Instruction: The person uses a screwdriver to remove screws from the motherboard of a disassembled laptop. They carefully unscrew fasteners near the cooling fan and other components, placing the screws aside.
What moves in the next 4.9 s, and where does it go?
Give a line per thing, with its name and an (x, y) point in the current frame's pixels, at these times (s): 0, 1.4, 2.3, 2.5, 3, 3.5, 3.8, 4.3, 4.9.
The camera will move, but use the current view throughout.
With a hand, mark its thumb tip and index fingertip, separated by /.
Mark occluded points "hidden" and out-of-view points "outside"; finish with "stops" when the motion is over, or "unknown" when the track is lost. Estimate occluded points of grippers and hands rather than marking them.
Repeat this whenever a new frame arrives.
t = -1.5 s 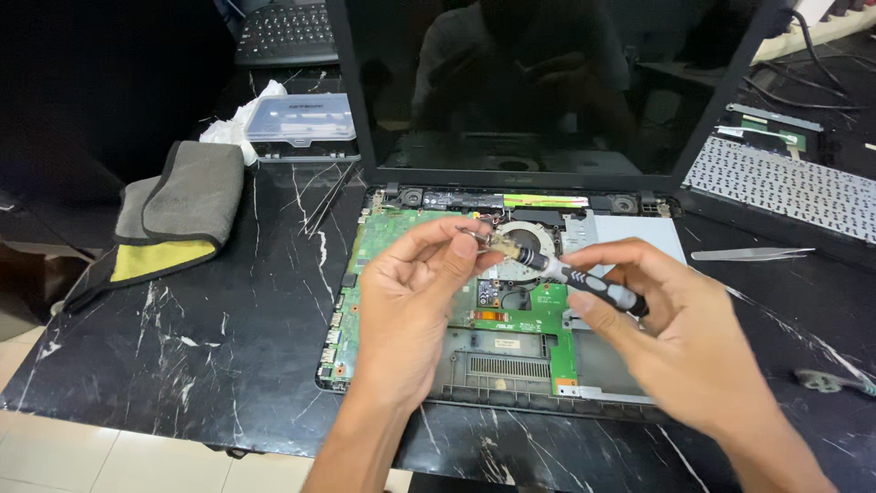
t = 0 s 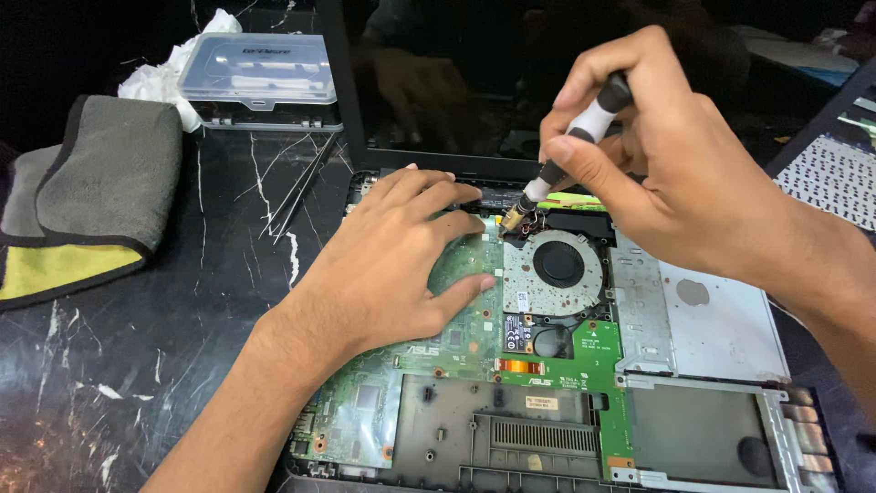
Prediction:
black and grey precision screwdriver: (569, 148) (520, 151) (534, 158) (543, 154) (531, 155) (749, 149) (849, 250) outside outside
left hand: (492, 284)/(478, 230) (489, 285)/(476, 225) (491, 284)/(477, 223) (489, 285)/(478, 225) (491, 285)/(479, 223) (534, 271)/(505, 198) (650, 348)/(633, 298) (764, 463)/(781, 483) (740, 470)/outside
right hand: (552, 145)/(574, 101) (485, 185)/(504, 125) (505, 189)/(522, 131) (491, 190)/(546, 131) (504, 185)/(523, 135) (706, 138)/(766, 87) outside outside outside

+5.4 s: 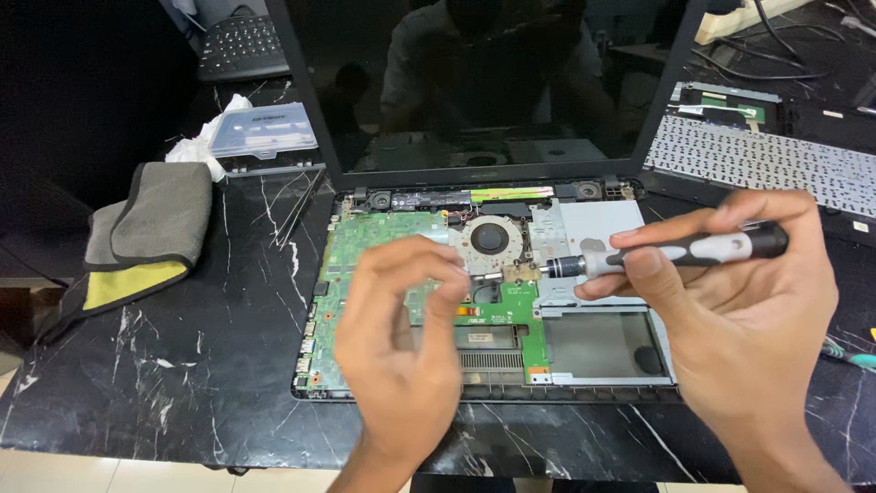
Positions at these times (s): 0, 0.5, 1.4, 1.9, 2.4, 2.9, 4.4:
black and grey precision screwdriver: (637, 257) (624, 302) (622, 312) (601, 302) (587, 293) (542, 131) (451, 152)
left hand: (449, 275)/(463, 277) (468, 286)/(455, 276) (451, 290)/(454, 287) (447, 299)/(453, 292) (445, 300)/(448, 284) (429, 279)/(417, 208) (432, 285)/(399, 193)
right hand: (640, 246)/(715, 232) (633, 300)/(723, 301) (627, 303)/(729, 317) (620, 301)/(697, 303) (616, 300)/(684, 288) (520, 139)/(571, 55) (435, 176)/(448, 138)

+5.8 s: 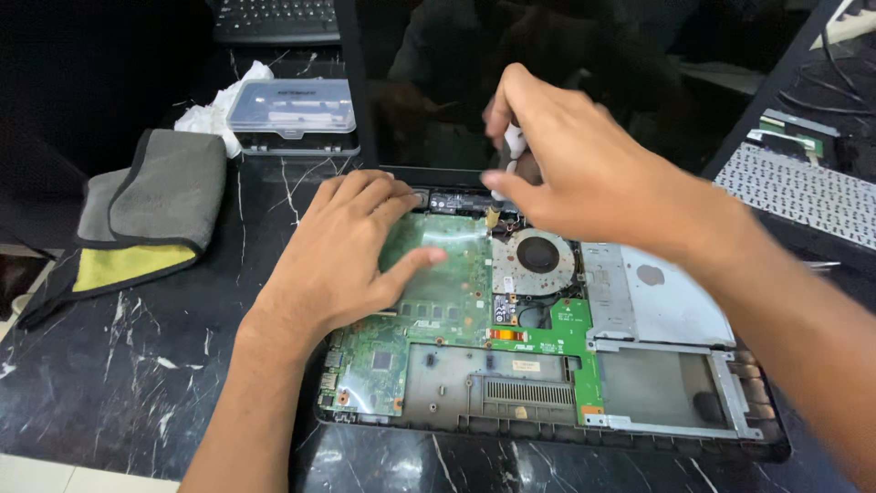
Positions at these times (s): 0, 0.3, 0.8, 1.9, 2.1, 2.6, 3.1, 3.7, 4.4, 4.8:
black and grey precision screwdriver: (512, 153) (516, 148) (516, 151) (531, 145) (552, 132) (485, 189) (454, 184) (451, 170) (444, 173) (441, 172)
left hand: (448, 255)/(419, 197) (414, 219)/(413, 196) (336, 232)/(380, 163) (376, 210)/(393, 192) (376, 211)/(385, 212) (393, 203)/(399, 212) (397, 204)/(389, 210) (395, 194)/(395, 204) stops
right hand: (478, 173)/(509, 141) (494, 179)/(509, 135) (476, 184)/(505, 146) (504, 168)/(515, 64) (519, 146)/(537, 51) (454, 202)/(472, 207) (419, 200)/(440, 207) (412, 198)/(432, 214) (406, 192)/(426, 214) (404, 194)/(431, 210)

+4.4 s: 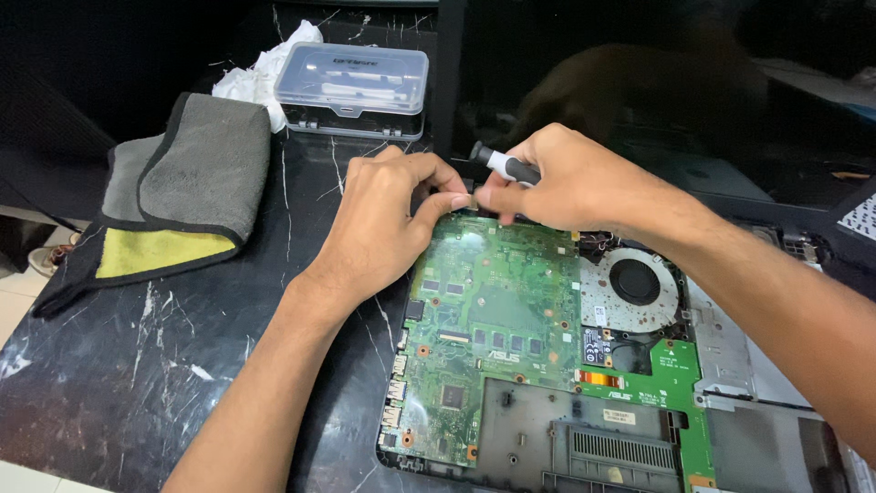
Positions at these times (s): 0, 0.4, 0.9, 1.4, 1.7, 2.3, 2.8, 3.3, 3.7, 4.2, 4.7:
black and grey precision screwdriver: (527, 174) (521, 172) (515, 176) (525, 183) (526, 190) stops
left hand: (462, 195)/(462, 206) (461, 194)/(462, 204) (459, 202)/(459, 207) (466, 209)/(464, 203) stops
right hand: (477, 193)/(499, 220) (473, 194)/(503, 216) (473, 208)/(487, 218) (482, 203)/(490, 215) (479, 218)/(496, 214) (474, 216)/(492, 217) stops

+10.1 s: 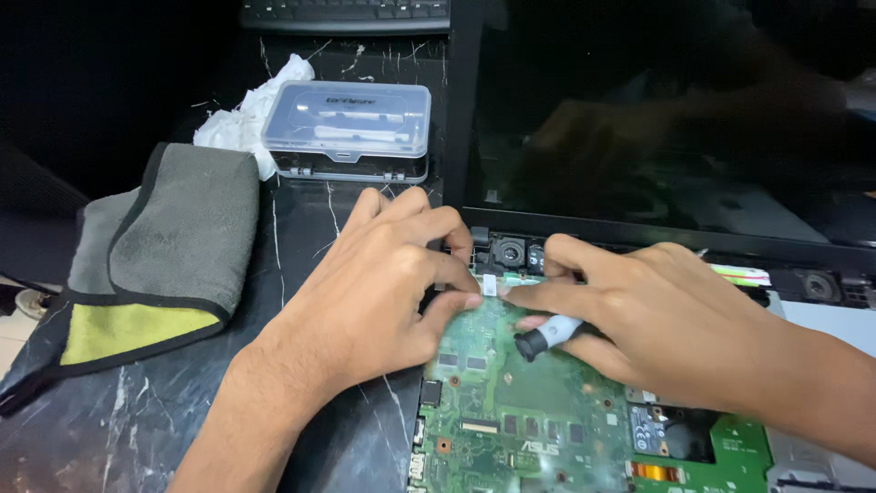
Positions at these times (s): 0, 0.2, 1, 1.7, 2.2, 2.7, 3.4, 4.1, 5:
black and grey precision screwdriver: (575, 323) (650, 327) (764, 324) outside outside outside outside outside outside
left hand: (471, 298)/(471, 305) (468, 270)/(469, 273) (479, 289)/(523, 296) (721, 418)/(737, 348) outside outside outside outside outside
right hand: (569, 332)/(519, 299) (632, 345)/(585, 298) (736, 346)/(675, 300) outside outside outside outside outside outside

